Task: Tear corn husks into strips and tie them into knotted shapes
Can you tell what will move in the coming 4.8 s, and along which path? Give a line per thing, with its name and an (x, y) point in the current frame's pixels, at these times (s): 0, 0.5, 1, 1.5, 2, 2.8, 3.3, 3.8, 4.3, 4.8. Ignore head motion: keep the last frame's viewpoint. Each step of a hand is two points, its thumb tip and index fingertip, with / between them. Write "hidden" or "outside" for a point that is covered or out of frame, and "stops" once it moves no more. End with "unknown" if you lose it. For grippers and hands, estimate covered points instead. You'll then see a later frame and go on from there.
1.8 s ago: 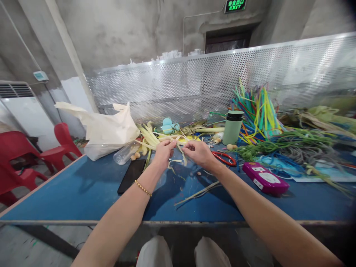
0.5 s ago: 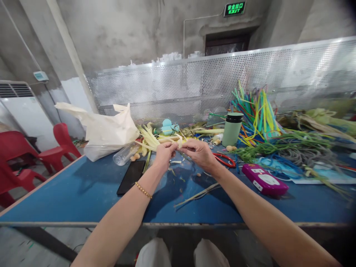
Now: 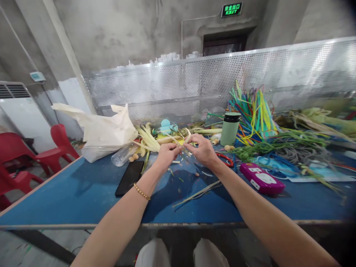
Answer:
pale corn husk strip: (184, 145) (184, 145) (185, 146) (184, 145) (181, 149) (183, 150) (185, 154) (184, 154) (184, 154) (184, 150)
left hand: (185, 147)/(181, 154) (187, 147)/(183, 157) (190, 148)/(182, 156) (186, 148)/(180, 156) (180, 147)/(176, 154) (184, 153)/(177, 158) (186, 161)/(181, 163) (186, 162)/(181, 164) (186, 159)/(182, 162) (185, 153)/(180, 157)
right hand: (185, 144)/(186, 147) (185, 146)/(186, 149) (186, 145)/(188, 149) (185, 144)/(188, 150) (185, 151)/(184, 153) (185, 149)/(184, 149) (186, 152)/(187, 155) (184, 154)/(187, 156) (183, 153)/(186, 156) (182, 149)/(186, 152)

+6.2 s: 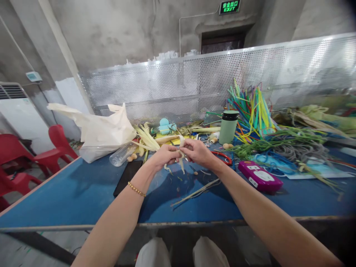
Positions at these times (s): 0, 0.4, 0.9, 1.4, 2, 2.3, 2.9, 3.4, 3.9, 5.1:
pale corn husk strip: (181, 150) (182, 150) (181, 148) (182, 149) (184, 150) (182, 152) (183, 152) (182, 155) (182, 155) (182, 163)
left hand: (183, 156)/(181, 158) (185, 154)/(180, 159) (179, 148)/(177, 152) (184, 152)/(179, 155) (184, 154)/(179, 157) (185, 154)/(179, 157) (186, 154)/(179, 157) (186, 158)/(180, 159) (186, 159)/(181, 160) (184, 164)/(180, 162)
right hand: (179, 149)/(182, 152) (181, 150)/(184, 152) (198, 133)/(199, 131) (189, 133)/(188, 135) (191, 131)/(189, 132) (187, 141)/(187, 142) (185, 148)/(188, 151) (183, 151)/(186, 155) (184, 153)/(184, 152) (178, 155)/(178, 156)

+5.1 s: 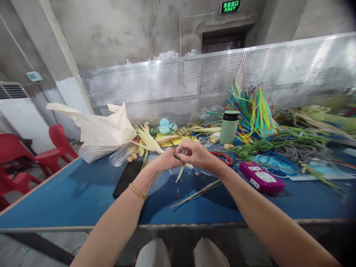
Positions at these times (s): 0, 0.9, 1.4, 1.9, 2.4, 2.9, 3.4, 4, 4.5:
pale corn husk strip: (182, 163) (185, 152) (184, 148) stops
left hand: (184, 164)/(180, 162) (187, 155)/(185, 156) (188, 152)/(182, 156) (189, 151)/(181, 153) (188, 151)/(180, 154) (187, 148)/(184, 146) (181, 144)/(181, 146) (177, 142)/(179, 142) (177, 147)/(180, 141)
right hand: (178, 155)/(178, 156) (183, 145)/(187, 152) (182, 142)/(186, 146) (180, 144)/(184, 145) (180, 144)/(184, 148) (181, 144)/(184, 149) (181, 145)/(187, 150) stops

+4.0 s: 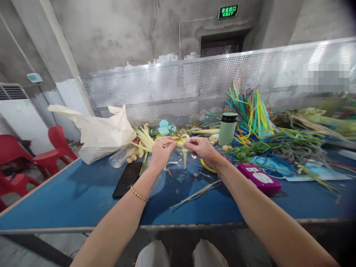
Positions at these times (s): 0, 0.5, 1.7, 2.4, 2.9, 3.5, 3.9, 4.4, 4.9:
pale corn husk strip: (184, 147) (183, 148) (180, 148) (174, 147) (178, 145) (184, 149) (183, 148) (183, 152) (182, 153)
left hand: (177, 143)/(178, 143) (176, 149)/(179, 142) (183, 143)/(172, 153) (177, 140)/(168, 150) (181, 144)/(171, 150) (184, 152)/(179, 155) (184, 149)/(173, 154) (187, 150)/(176, 157) (187, 154)/(179, 158)
right hand: (183, 144)/(188, 149) (183, 146)/(189, 151) (187, 136)/(189, 143) (176, 149)/(181, 154) (179, 141)/(183, 151) (179, 140)/(191, 150) (178, 144)/(183, 150) (179, 148)/(182, 152) (178, 147)/(182, 151)

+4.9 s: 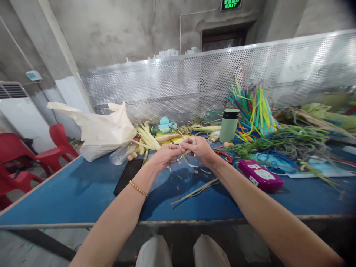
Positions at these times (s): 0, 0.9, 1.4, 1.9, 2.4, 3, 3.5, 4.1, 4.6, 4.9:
pale corn husk strip: (183, 150) (180, 147) (181, 148) (181, 150) (182, 149) (174, 143) (174, 144) (175, 141) (173, 144) (177, 142)
left hand: (188, 151)/(180, 155) (184, 143)/(177, 150) (187, 150)/(175, 154) (187, 151)/(175, 155) (184, 146)/(183, 151) (178, 142)/(176, 141) (180, 142)/(175, 144) (180, 141)/(176, 142) (177, 139)/(173, 142) (181, 142)/(178, 144)
right hand: (179, 144)/(183, 148) (179, 145)/(183, 149) (182, 146)/(185, 148) (184, 144)/(186, 148) (181, 145)/(184, 149) (181, 140)/(181, 145) (178, 149)/(182, 154) (170, 150)/(178, 153) (166, 154)/(174, 158) (181, 140)/(181, 143)

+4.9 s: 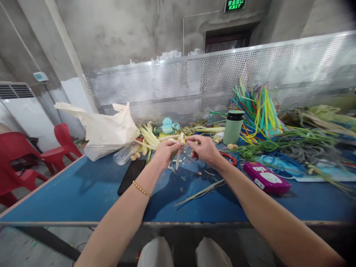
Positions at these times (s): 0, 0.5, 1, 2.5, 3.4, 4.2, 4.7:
pale corn husk strip: (181, 143) (182, 145) (182, 147) (186, 152) stops
left hand: (185, 143)/(181, 144) (190, 146)/(179, 149) (186, 147)/(177, 150) (192, 156)/(182, 158) (188, 156)/(184, 157) (186, 150)/(179, 154) (188, 151)/(182, 156)
right hand: (185, 141)/(185, 144) (183, 146)/(186, 151) (184, 147)/(188, 153) (185, 141)/(190, 148) (183, 146)/(184, 148) (184, 152)/(187, 155) (185, 150)/(186, 151)

